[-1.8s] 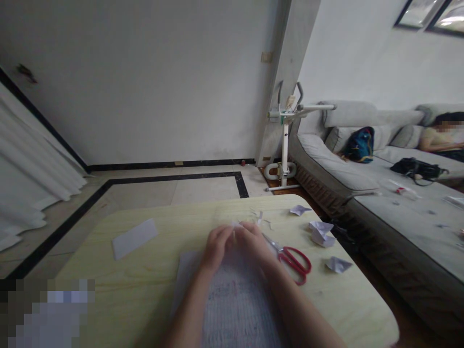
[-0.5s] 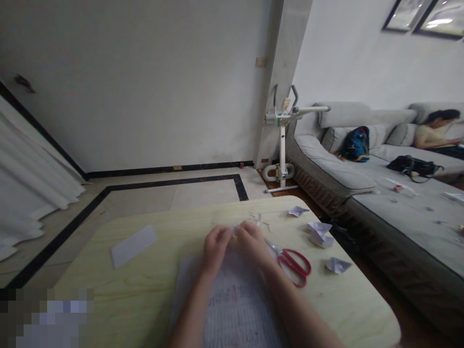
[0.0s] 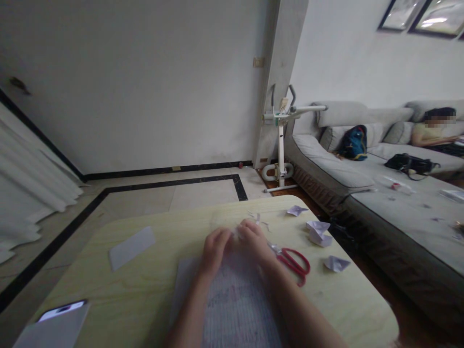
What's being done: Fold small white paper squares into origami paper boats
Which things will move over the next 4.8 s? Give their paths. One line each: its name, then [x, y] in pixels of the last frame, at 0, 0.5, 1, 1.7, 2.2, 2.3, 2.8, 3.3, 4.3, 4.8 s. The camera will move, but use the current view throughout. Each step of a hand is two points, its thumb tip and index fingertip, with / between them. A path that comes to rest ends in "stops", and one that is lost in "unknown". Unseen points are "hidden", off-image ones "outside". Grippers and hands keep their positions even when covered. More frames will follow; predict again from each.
left hand: [231, 231]/[233, 241] [226, 228]/[225, 239] [230, 230]/[229, 240] [225, 229]/[225, 237] [223, 227]/[224, 234] [225, 227]/[227, 232] [231, 233]/[233, 223] [233, 231]/[233, 222] [228, 233]/[232, 233] [229, 229]/[233, 233]
right hand: [239, 228]/[243, 236] [233, 231]/[238, 239] [235, 230]/[237, 237] [234, 232]/[235, 238] [231, 233]/[230, 222] [233, 231]/[231, 222] [234, 230]/[228, 226] [235, 228]/[228, 228] [234, 234]/[229, 224] [236, 232]/[236, 231]

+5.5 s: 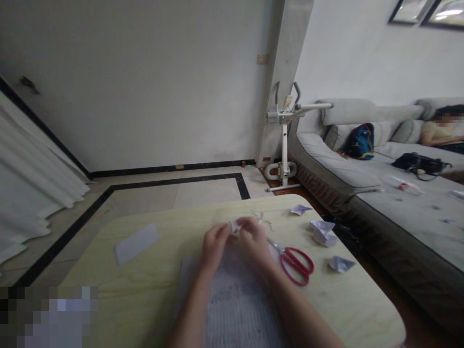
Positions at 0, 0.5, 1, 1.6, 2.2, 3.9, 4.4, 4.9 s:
left hand: [232, 226]/[235, 227] [233, 228]/[235, 231] [237, 231]/[240, 233] [239, 233]/[238, 241] [233, 228]/[235, 237] [236, 235]/[234, 244] [233, 236]/[230, 245] [234, 236]/[229, 251]
right hand: [242, 230]/[236, 224] [236, 226]/[235, 231] [238, 225]/[237, 229] [239, 225]/[239, 229] [237, 225]/[237, 233] unknown

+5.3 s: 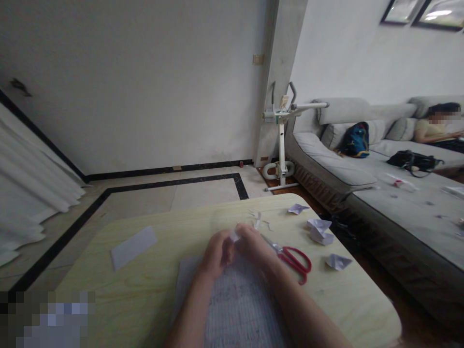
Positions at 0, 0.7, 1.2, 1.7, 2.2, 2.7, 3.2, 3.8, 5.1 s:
small white origami paper: [234, 236] [232, 231] [230, 228] [231, 224] [228, 227] [229, 226] [231, 225] [233, 227] [235, 228]
left hand: [230, 231]/[229, 249] [228, 228]/[228, 239] [229, 227]/[227, 236] [230, 227]/[230, 233] [226, 227]/[227, 232] [227, 227]/[225, 220] [229, 227]/[228, 222] [230, 227]/[231, 223] [233, 229]/[235, 224]
right hand: [236, 232]/[241, 238] [235, 233]/[239, 239] [235, 228]/[237, 229] [234, 226]/[235, 226] [233, 229]/[235, 224] [232, 230]/[231, 232] [235, 228]/[232, 232] stops

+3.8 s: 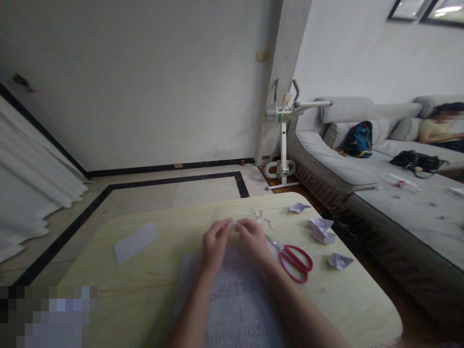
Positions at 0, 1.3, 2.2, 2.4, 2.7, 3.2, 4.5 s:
right hand: [237, 226]/[234, 230] [239, 225]/[237, 229] [239, 223]/[236, 229] [237, 226]/[236, 233] [238, 223]/[237, 231] [237, 226]/[235, 219] [239, 222]/[235, 225]

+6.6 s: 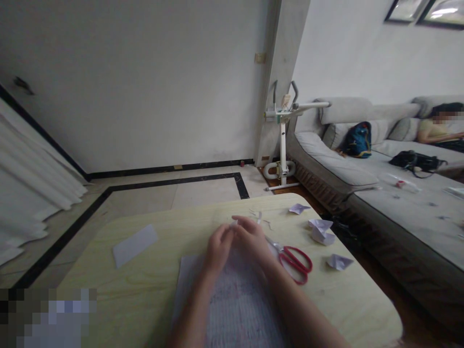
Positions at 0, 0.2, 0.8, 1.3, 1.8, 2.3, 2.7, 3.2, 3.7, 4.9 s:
small white origami paper: [235, 224] [233, 224] [230, 226] [233, 226] [232, 227] [231, 227] [231, 227] [231, 227] [231, 227] [224, 226]
left hand: [234, 230]/[238, 230] [234, 230]/[234, 225] [226, 225]/[224, 225] [232, 227]/[231, 228] [228, 225]/[228, 227] [227, 225]/[228, 227] [229, 228]/[230, 227] [229, 225]/[230, 225] [229, 224]/[230, 224] [221, 224]/[222, 221]
right hand: [235, 226]/[232, 220] [235, 225]/[232, 221] [234, 228]/[232, 228] [235, 226]/[232, 228] [232, 229]/[229, 231] [232, 231]/[232, 236] [234, 230]/[231, 228] [235, 226]/[233, 228] [234, 226]/[231, 227] [240, 220]/[237, 223]

